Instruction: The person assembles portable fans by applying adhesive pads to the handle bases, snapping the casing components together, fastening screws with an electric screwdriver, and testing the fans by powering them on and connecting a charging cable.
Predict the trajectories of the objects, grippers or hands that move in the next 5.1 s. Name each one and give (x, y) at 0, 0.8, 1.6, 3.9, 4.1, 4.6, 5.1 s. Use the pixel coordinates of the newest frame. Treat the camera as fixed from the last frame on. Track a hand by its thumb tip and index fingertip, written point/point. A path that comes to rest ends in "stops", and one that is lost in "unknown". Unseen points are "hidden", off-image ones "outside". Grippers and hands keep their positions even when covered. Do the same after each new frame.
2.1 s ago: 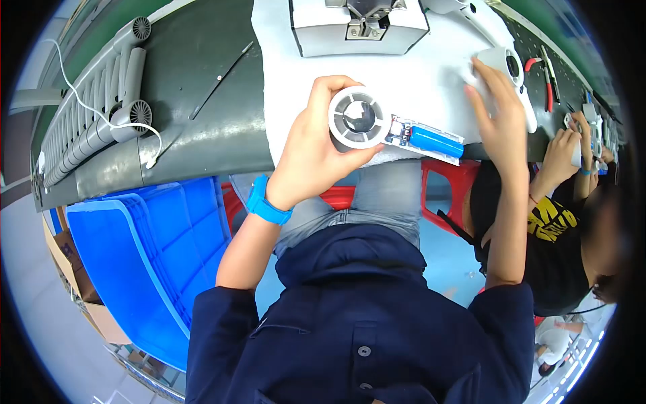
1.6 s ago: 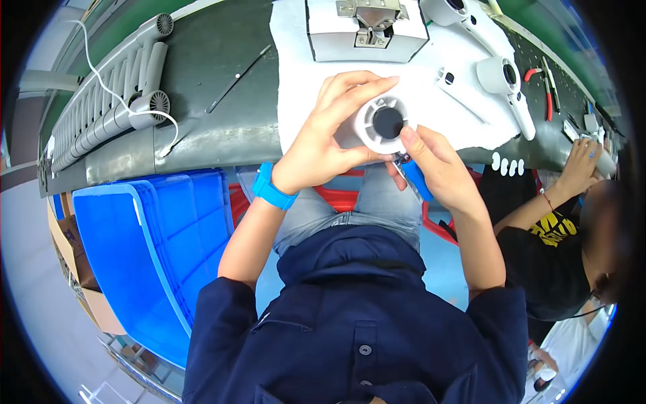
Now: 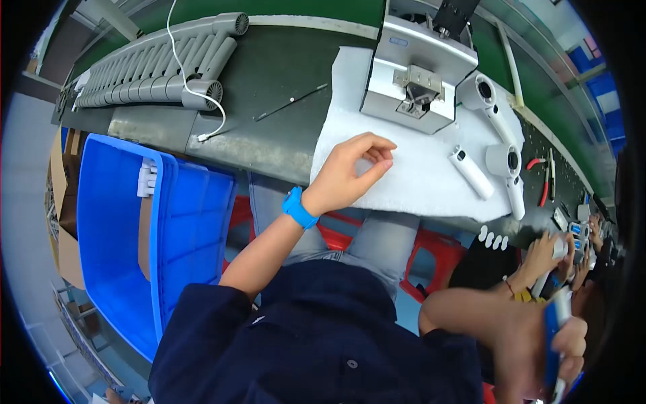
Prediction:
white handheld fan body with blue battery: (556, 353) (563, 354) hidden (497, 123) (430, 149) (374, 166) (373, 163)
white handle cover with display window: (471, 172) (471, 172) (471, 172) (471, 172) (471, 172) (471, 172) (417, 178)
left hand: (387, 167)/(394, 150) (385, 164)/(393, 151) (375, 154)/(381, 128) unknown

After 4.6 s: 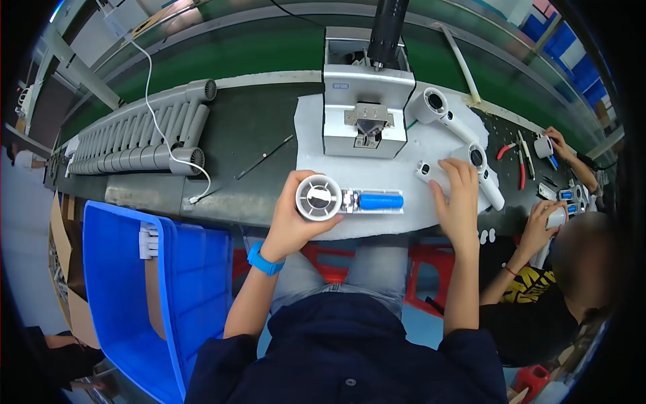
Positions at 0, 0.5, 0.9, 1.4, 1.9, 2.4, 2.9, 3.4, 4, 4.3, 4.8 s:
white handle cover with display window: (440, 180) (383, 201) (387, 188) (382, 210) (376, 208) (396, 198) (369, 207) (368, 206) (368, 205) (365, 203) (370, 193)
left hand: (341, 221)/(324, 181) (335, 218)/(327, 184) (336, 220)/(330, 185) (328, 222)/(329, 186) (328, 224)/(329, 190) (335, 225)/(329, 179) (338, 226)/(334, 184) (338, 224)/(332, 182) (338, 226)/(334, 182) (339, 224)/(332, 182) (337, 189)/(326, 163)
right hand: (440, 181)/(445, 162) (380, 217)/(379, 188) (376, 208)/(377, 177) (360, 230)/(358, 199) (361, 225)/(359, 205) (390, 206)/(391, 186) (365, 221)/(366, 196) (361, 220)/(364, 194) (359, 220)/(361, 193) (359, 220)/(357, 192) (377, 214)/(369, 182)

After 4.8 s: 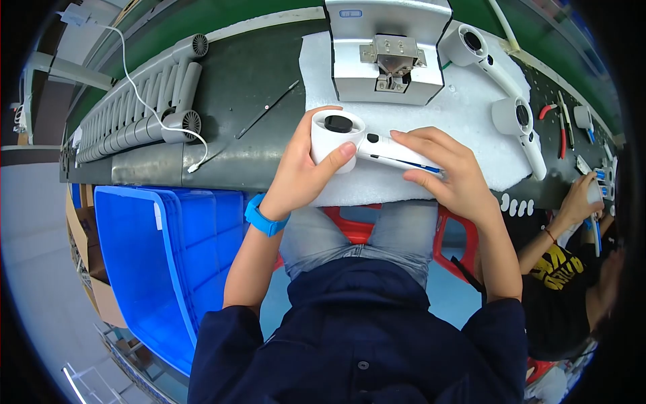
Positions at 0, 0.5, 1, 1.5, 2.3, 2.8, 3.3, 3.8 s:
white handheld fan body with blue battery: (356, 145) (355, 143) (362, 145) (366, 160) stops
white handle cover with display window: (398, 151) (395, 146) (402, 151) (427, 159) (403, 160) (395, 160) stops
left hand: (355, 147)/(340, 113) (354, 140)/(336, 113) (362, 150)/(343, 116) (358, 188)/(339, 132) (362, 192)/(342, 133) (362, 191)/(348, 137) (362, 191)/(348, 137) unknown
right hand: (407, 178)/(397, 137) (414, 157)/(396, 133) (421, 163)/(404, 138) (430, 177)/(428, 148) (420, 179)/(411, 148) (413, 180)/(404, 148) stops

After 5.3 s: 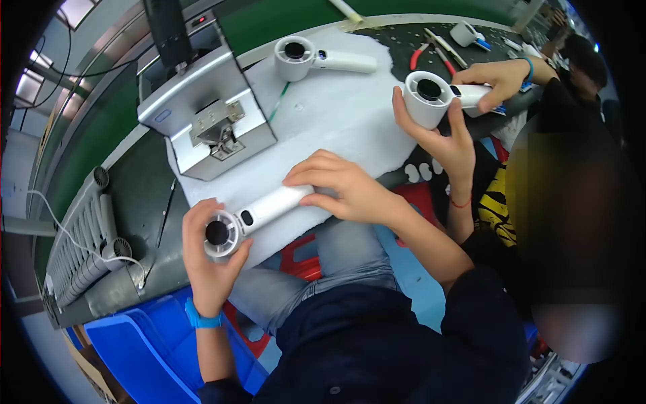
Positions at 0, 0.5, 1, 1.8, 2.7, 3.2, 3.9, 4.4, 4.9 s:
left hand: (247, 243)/(213, 203) (253, 238)/(237, 215) (252, 240)/(236, 217) (251, 240)/(238, 217) (248, 240)/(235, 217) (247, 241)/(234, 218) (246, 241)/(233, 218) stops
right hand: (305, 203)/(290, 182) (304, 215)/(287, 189) (304, 215)/(291, 188) (304, 217)/(291, 192) (304, 216)/(294, 188) (302, 217)/(293, 186) (302, 217)/(291, 187) (300, 218)/(291, 187) (281, 198)/(276, 201)

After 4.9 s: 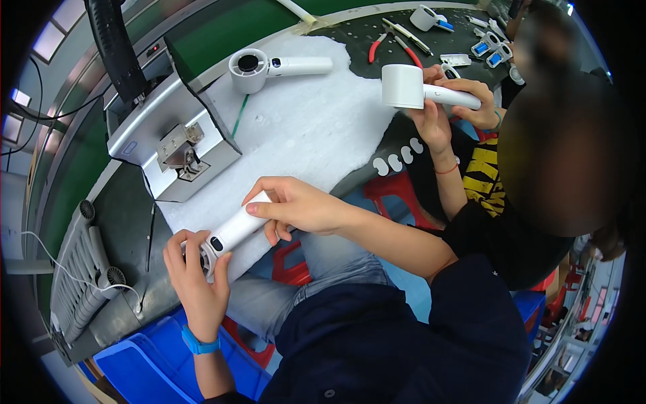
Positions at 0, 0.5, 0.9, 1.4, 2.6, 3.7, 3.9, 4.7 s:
white handheld fan body with blue battery: (211, 249) (213, 268) (216, 276) (222, 281) (202, 281) (227, 239) (213, 237) (183, 258)
white handle cover with display window: (239, 225) (245, 246) (247, 256) (254, 265) (233, 265) (276, 231) (248, 224) (183, 255)
left hand: (223, 257)/(206, 238) (226, 273)/(207, 258) (237, 283)/(212, 270) (247, 285)/(204, 274) (235, 284)/(195, 264) (240, 252)/(196, 220) (235, 247)/(197, 217) (192, 228)/(184, 240)
right hand: (249, 209)/(247, 212) (258, 245)/(246, 230) (261, 258)/(247, 233) (271, 266)/(259, 245) (246, 271)/(220, 250) (286, 245)/(273, 217) (246, 240)/(244, 206) (136, 93)/(146, 117)

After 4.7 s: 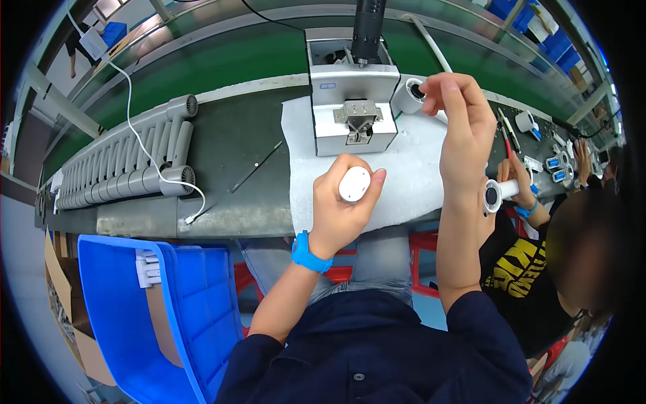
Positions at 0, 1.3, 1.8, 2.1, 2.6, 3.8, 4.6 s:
white handheld fan body with blue battery: (351, 192) (386, 189) (396, 179) (409, 179) (563, 342) (581, 218) (347, 195)
white handle cover with display window: (352, 190) (380, 226) (388, 216) (400, 213) (558, 304) (531, 233) (364, 230)
left hand: (377, 175)/(368, 179) (370, 254)/(394, 246) (343, 238)/(356, 224) (329, 219)/(333, 207) (327, 223)/(331, 213) (332, 224)/(337, 218) (361, 239)/(337, 149)
right hand: (451, 83)/(429, 93) (377, 213)/(369, 191) (386, 200)/(380, 182) (408, 192)/(393, 176) (501, 147)/(477, 123) (581, 268)/(568, 230) (375, 195)/(343, 203)

